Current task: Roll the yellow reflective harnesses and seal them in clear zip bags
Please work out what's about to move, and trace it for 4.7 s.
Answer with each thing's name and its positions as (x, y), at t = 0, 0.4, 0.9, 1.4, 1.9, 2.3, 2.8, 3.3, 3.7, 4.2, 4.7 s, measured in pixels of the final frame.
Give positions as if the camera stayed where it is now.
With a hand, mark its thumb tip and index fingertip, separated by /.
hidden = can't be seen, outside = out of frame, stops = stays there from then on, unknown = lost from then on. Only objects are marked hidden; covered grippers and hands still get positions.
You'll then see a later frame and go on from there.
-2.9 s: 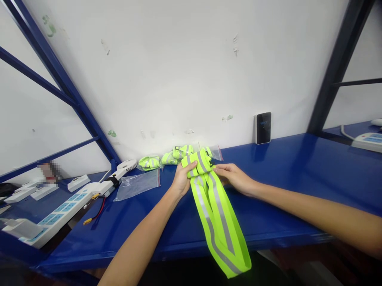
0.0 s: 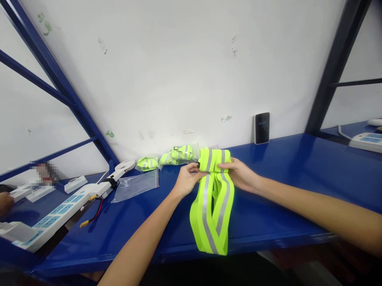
yellow reflective harness: (213, 195) (218, 194) (213, 196) (213, 187) (213, 187) (213, 185) (211, 181) (213, 173) stops
left hand: (208, 173)/(204, 168) (210, 173)/(202, 160) (204, 165)/(204, 163) (200, 161)/(198, 158) (201, 164)/(199, 159) (202, 165)/(201, 158) (203, 169)/(198, 156) (206, 170)/(194, 153) (207, 171)/(198, 153) (206, 172)/(199, 150) (207, 174)/(200, 157)
right hand: (216, 166)/(212, 159) (216, 170)/(214, 159) (220, 175)/(209, 162) (217, 167)/(211, 156) (214, 174)/(209, 166) (215, 175)/(210, 163) (214, 175)/(211, 158) (213, 175)/(208, 168) (213, 168)/(205, 164) (213, 166)/(209, 162) (213, 170)/(211, 161)

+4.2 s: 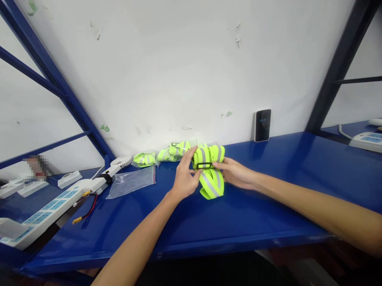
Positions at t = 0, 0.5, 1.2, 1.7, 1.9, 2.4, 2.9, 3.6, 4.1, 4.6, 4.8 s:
yellow reflective harness: (210, 168) (212, 168) (210, 170) (205, 162) (206, 164) (206, 168) (210, 164) (203, 180) (204, 179) (209, 174) (208, 177)
clear zip bag: (132, 181) (132, 181) (132, 181) (132, 181) (132, 181) (132, 181) (132, 181) (136, 180) (163, 187) (185, 175) (184, 180)
left hand: (204, 169)/(198, 147) (205, 171)/(198, 153) (202, 164)/(197, 154) (201, 165)/(192, 147) (203, 168)/(199, 152) (204, 172)/(199, 157) (205, 172)/(198, 153) (154, 186)/(151, 166) (187, 194)/(187, 165) (209, 190)/(213, 163) (211, 196)/(212, 168)
right hand: (212, 163)/(207, 159) (212, 167)/(210, 158) (218, 174)/(206, 161) (213, 170)/(207, 155) (214, 171)/(209, 158) (213, 174)/(210, 157) (212, 172)/(211, 156) (216, 186)/(201, 177) (216, 185)/(200, 171) (219, 176)/(204, 164) (219, 181)/(203, 170)

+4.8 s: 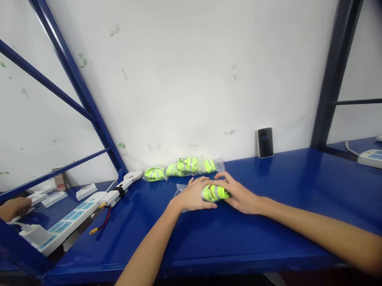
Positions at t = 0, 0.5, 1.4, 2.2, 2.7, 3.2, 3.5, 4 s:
yellow reflective harness: (215, 193) (217, 182) (212, 191) (212, 190) (206, 187) (201, 190) (187, 189) (208, 193)
clear zip bag: (192, 195) (191, 184) (187, 189) (190, 192) (189, 190) (188, 190) (191, 189) (201, 186)
left hand: (218, 211)/(218, 184) (214, 197)/(210, 170) (211, 196)/(214, 185) (217, 197)/(216, 184) (212, 193)/(211, 182) (211, 191)/(212, 185) (210, 190)/(214, 185) (199, 172)/(202, 171)
right hand: (226, 197)/(210, 185) (221, 188)/(216, 173) (224, 195)/(215, 188) (222, 193)/(213, 184) (224, 199)/(211, 189) (223, 207)/(209, 185) (219, 209)/(209, 189) (219, 183)/(214, 170)

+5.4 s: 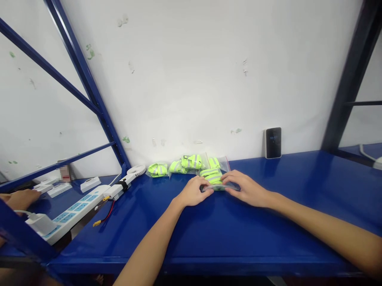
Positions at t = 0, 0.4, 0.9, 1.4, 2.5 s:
left hand: (214, 191)/(211, 193) (212, 185)/(211, 187) (215, 183)/(218, 185) (217, 186)/(217, 188) (216, 188)/(219, 191)
right hand: (227, 189)/(223, 187) (228, 178)/(226, 183) (224, 187)/(219, 181) (223, 186)/(221, 188) (222, 187)/(221, 190)

